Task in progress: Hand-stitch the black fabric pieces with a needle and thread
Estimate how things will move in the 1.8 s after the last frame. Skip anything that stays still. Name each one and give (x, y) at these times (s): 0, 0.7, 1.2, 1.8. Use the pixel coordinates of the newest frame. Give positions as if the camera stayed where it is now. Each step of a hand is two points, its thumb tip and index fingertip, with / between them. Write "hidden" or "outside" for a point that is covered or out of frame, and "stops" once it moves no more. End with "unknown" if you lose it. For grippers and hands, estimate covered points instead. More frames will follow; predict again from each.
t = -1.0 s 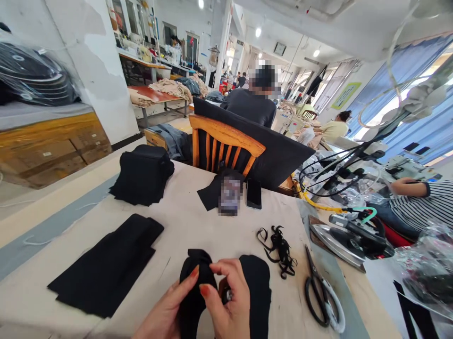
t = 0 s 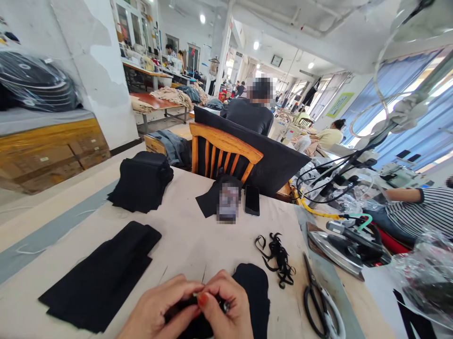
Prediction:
black fabric piece: (191, 315) (189, 302) (195, 303) (195, 302)
needle tool with dark handle: (225, 306) (234, 288) (233, 284) (234, 290)
left hand: (199, 303)/(213, 295) (188, 280)/(184, 277) (187, 286)/(182, 273) (185, 278)/(183, 277)
right hand: (201, 294)/(199, 307) (205, 282)/(206, 292) (209, 271)/(208, 287) (210, 276)/(209, 286)

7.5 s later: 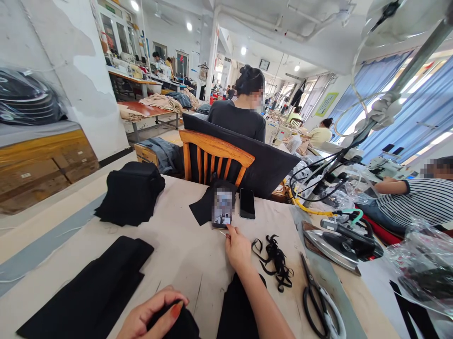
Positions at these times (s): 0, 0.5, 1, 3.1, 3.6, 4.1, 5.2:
black fabric piece: hidden (187, 329) outside hidden (188, 334) outside (182, 336)
needle tool with dark handle: (225, 234) (209, 298) (191, 314) (228, 225) (209, 302) (199, 310) (194, 318)
right hand: (230, 237)/(226, 227) (190, 300)/(193, 307) (205, 307)/(200, 315) (231, 227)/(225, 218) (188, 305)/(191, 310) (215, 303)/(203, 323) (207, 307)/(210, 331)

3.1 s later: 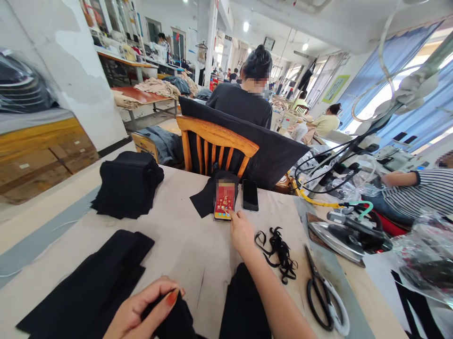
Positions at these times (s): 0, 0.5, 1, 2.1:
black fabric piece: hidden (188, 337) outside outside
needle tool with dark handle: (230, 218) (211, 302) (200, 315) (194, 323)
right hand: (233, 219)/(227, 210) (188, 306)/(192, 310) (217, 309)/(205, 328) (208, 313)/(212, 336)

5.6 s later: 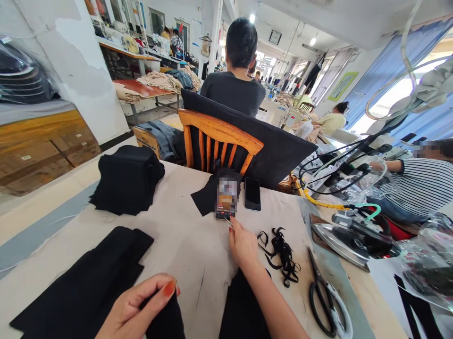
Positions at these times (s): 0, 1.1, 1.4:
black fabric piece: (166, 318) (178, 338) outside
needle tool with dark handle: (230, 224) (224, 290) (223, 296)
left hand: (174, 279)/(174, 298) (176, 300)/(179, 297) (173, 296)/(180, 297)
right hand: (233, 230)/(229, 218) (202, 288)/(210, 290) (202, 292)/(210, 294)

